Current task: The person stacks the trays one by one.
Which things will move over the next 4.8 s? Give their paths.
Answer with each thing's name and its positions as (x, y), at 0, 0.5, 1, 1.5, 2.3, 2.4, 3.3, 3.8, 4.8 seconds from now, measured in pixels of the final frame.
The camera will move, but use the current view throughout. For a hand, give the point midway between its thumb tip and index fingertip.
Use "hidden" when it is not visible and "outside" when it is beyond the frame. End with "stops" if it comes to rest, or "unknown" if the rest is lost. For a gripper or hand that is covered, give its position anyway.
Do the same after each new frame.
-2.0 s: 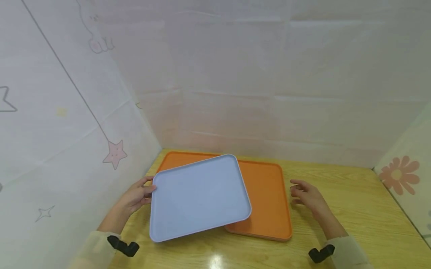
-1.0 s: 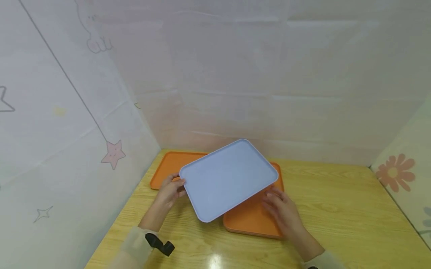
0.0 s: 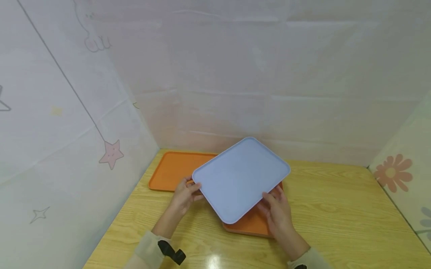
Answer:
light blue tray: (241, 178) (245, 182) (245, 192) (250, 195) (254, 193) stops
left hand: (194, 180) (197, 178) (208, 174) (215, 177) (220, 176) (220, 177) (222, 181) (222, 180) (179, 168)
right hand: (265, 189) (271, 186) (275, 186) (275, 183) (275, 183) (275, 183) (276, 188) stops

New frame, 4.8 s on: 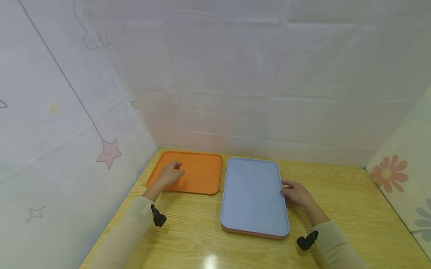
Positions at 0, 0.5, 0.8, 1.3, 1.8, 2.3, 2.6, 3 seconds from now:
orange tray: (187, 173) (187, 173) (187, 173) (185, 172) (185, 172) (184, 170) (181, 169) (178, 168)
left hand: (178, 168) (159, 165) (154, 164) (151, 169) (147, 177) (144, 169) (142, 165) (137, 168)

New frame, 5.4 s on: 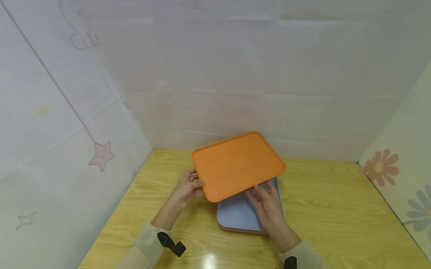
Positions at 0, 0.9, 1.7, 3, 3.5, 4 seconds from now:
orange tray: (238, 165) (245, 167) (243, 185) (247, 189) (249, 190) (250, 191)
left hand: (197, 175) (207, 181) (204, 170) (215, 174) (217, 175) (218, 176)
right hand: (254, 182) (263, 180) (270, 182) stops

